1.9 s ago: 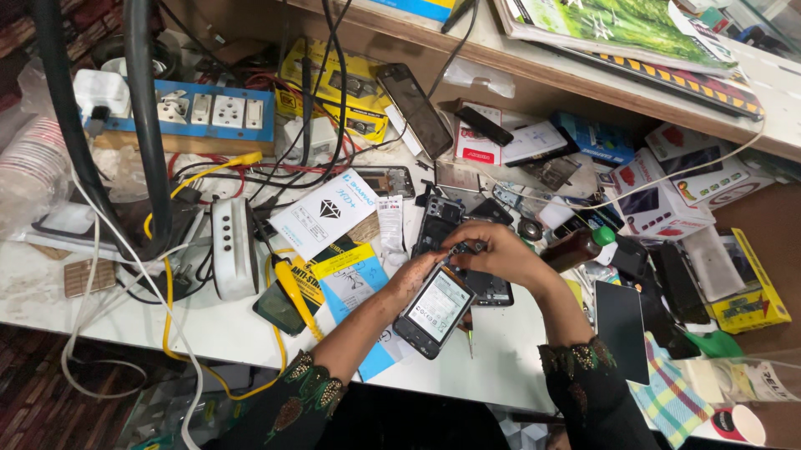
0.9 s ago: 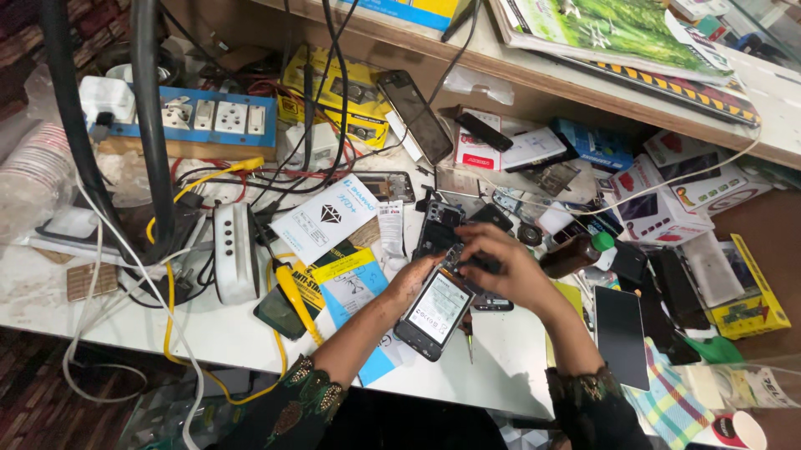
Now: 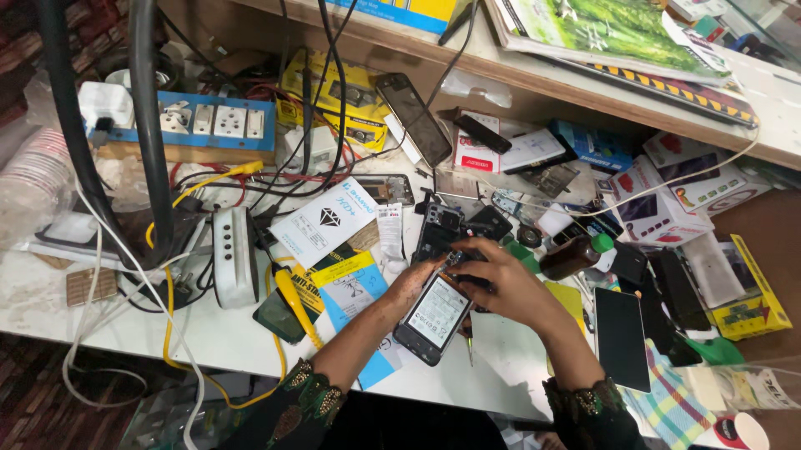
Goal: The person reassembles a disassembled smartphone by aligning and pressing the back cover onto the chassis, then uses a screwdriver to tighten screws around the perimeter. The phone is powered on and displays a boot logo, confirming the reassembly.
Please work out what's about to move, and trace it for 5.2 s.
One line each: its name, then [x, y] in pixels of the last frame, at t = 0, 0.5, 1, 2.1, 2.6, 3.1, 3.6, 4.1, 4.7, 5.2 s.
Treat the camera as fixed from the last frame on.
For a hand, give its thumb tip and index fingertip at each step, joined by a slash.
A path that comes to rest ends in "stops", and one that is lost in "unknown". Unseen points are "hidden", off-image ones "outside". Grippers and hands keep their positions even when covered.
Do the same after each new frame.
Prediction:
left hand: [433, 257]/[459, 280] [436, 261]/[455, 270] [436, 252]/[460, 280] [428, 245]/[461, 266] [430, 247]/[461, 266] [431, 248]/[463, 267] [430, 247]/[464, 267] [445, 258]/[464, 271] stops
right hand: [465, 292]/[450, 272] [463, 296]/[450, 276] [467, 284]/[460, 263] [705, 260]/[657, 226] outside/[774, 266] [473, 296]/[493, 257] [474, 296]/[486, 256] [475, 282]/[497, 241] [485, 268]/[488, 248] [476, 271]/[480, 251]

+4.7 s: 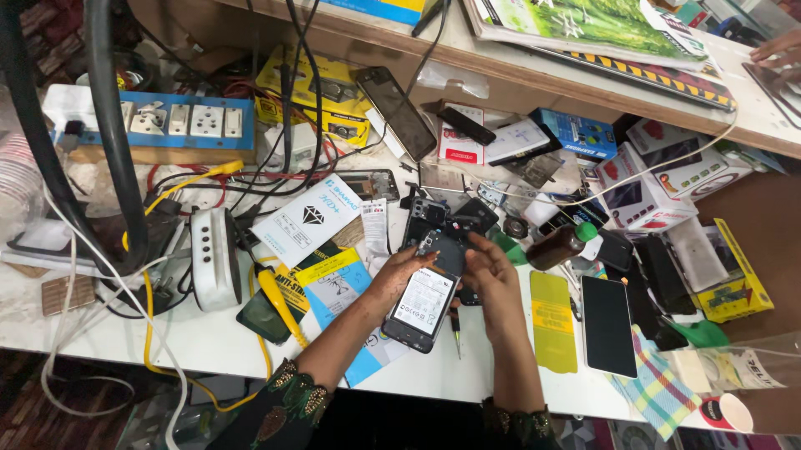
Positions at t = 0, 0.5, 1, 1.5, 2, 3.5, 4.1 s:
left hand: [431, 254]/[446, 254] [432, 252]/[447, 259] [433, 253]/[449, 257] [435, 256]/[450, 262] [436, 255]/[448, 255] [424, 242]/[430, 244] [410, 234]/[423, 243]
right hand: [469, 258]/[472, 238] [460, 261]/[464, 241] [462, 263]/[466, 244] [457, 245]/[448, 242] [452, 241]/[445, 240] [458, 261]/[450, 258] [448, 251]/[440, 252]

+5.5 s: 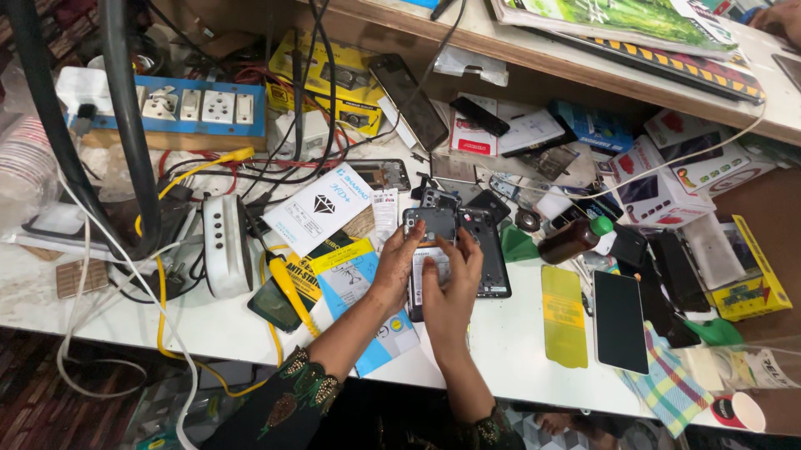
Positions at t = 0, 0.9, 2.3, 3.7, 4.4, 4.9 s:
left hand: [418, 224]/[431, 225] [421, 225]/[435, 229] [429, 231]/[437, 234] [428, 231]/[439, 231] [432, 233]/[444, 236] [434, 230]/[449, 241]
right hand: [430, 261]/[438, 239] [436, 261]/[438, 237] [526, 278]/[527, 263] [444, 249]/[442, 240] [450, 258]/[441, 245] [482, 277]/[491, 270]

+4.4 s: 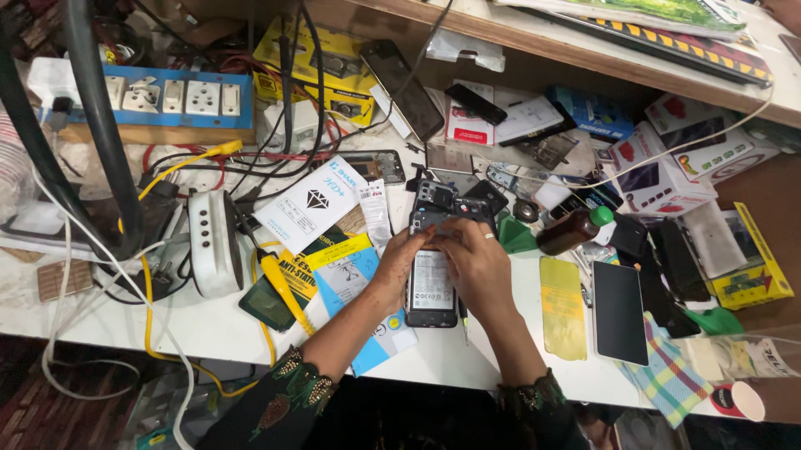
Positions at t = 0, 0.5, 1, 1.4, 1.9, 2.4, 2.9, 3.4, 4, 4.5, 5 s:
small green and black screwdriver: [464, 318] [464, 318] [476, 298] [516, 238] [485, 224] [485, 224] [485, 226] [487, 227] [484, 234] [482, 235] [474, 236]
right hand: [447, 254]/[438, 241] [480, 272]/[490, 265] [476, 318]/[487, 288] [511, 248]/[537, 212] [467, 237]/[530, 203] [465, 237]/[531, 204] [467, 237]/[532, 205] [466, 241]/[533, 212] [461, 248]/[525, 225] [459, 249]/[517, 224] [454, 249]/[506, 226]

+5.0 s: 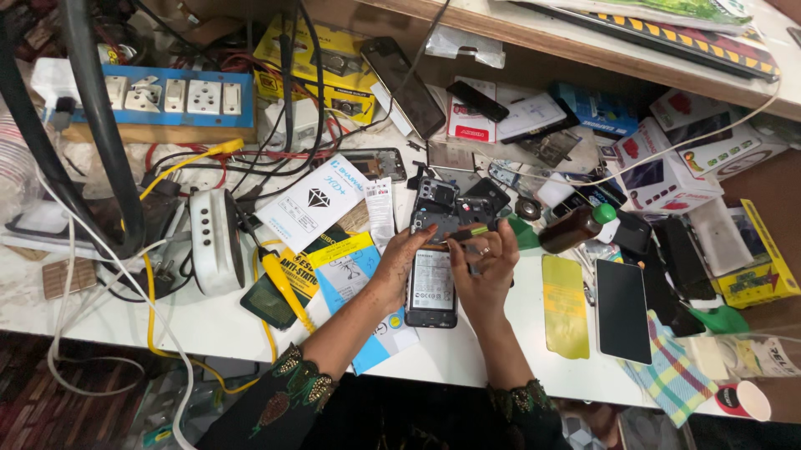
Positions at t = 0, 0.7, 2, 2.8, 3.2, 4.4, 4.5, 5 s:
left hand: [430, 227]/[445, 232] [431, 229]/[451, 226] [446, 260]/[442, 231] stops
right hand: [452, 246]/[503, 222] [453, 245]/[478, 213] [467, 234]/[480, 209] [463, 237]/[479, 208] [468, 234]/[480, 214] [461, 235]/[476, 230] [462, 237]/[476, 228] [461, 239]/[481, 233]

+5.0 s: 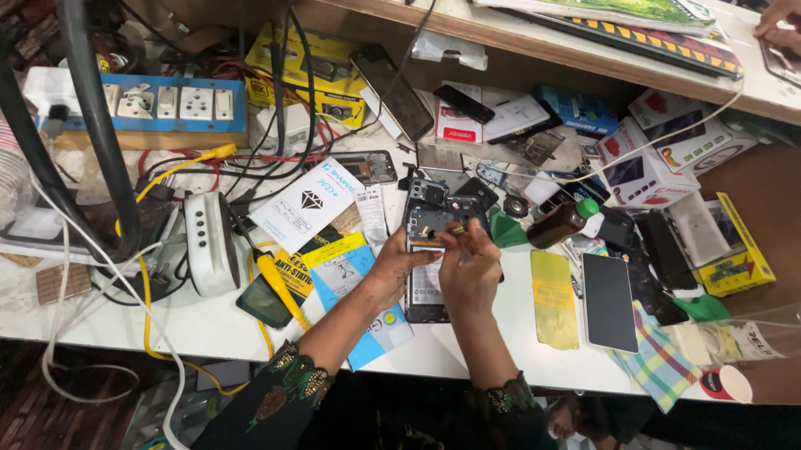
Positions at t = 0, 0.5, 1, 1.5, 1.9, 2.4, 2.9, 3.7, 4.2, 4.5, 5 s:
opened smartphone with white battery label: [429, 266] [431, 267] [435, 271] [434, 270] [430, 260] [438, 251] [477, 249] [454, 287] [439, 264] [425, 249] [431, 264]
small green and black screwdriver: [457, 230] [523, 225] hidden hidden hidden hidden [483, 319] [467, 346] [469, 339] [505, 300] [508, 257]
left hand: [439, 258]/[435, 228] [440, 258]/[444, 235] [442, 260]/[444, 238] [444, 262]/[444, 237] [439, 250]/[440, 224] [450, 241]/[444, 213] [349, 159]/[379, 157] [450, 268]/[455, 218] [444, 263]/[449, 221] [433, 242]/[433, 219] [446, 258]/[444, 220]
right hand: [455, 237]/[474, 230] [502, 227]/[545, 214] [450, 242]/[462, 231] [456, 243]/[467, 232] [416, 298]/[460, 267] [454, 272]/[449, 260] [488, 271]/[479, 259] [459, 307]/[437, 292] [456, 304]/[436, 288] [505, 298]/[515, 258] [524, 255]/[515, 247]

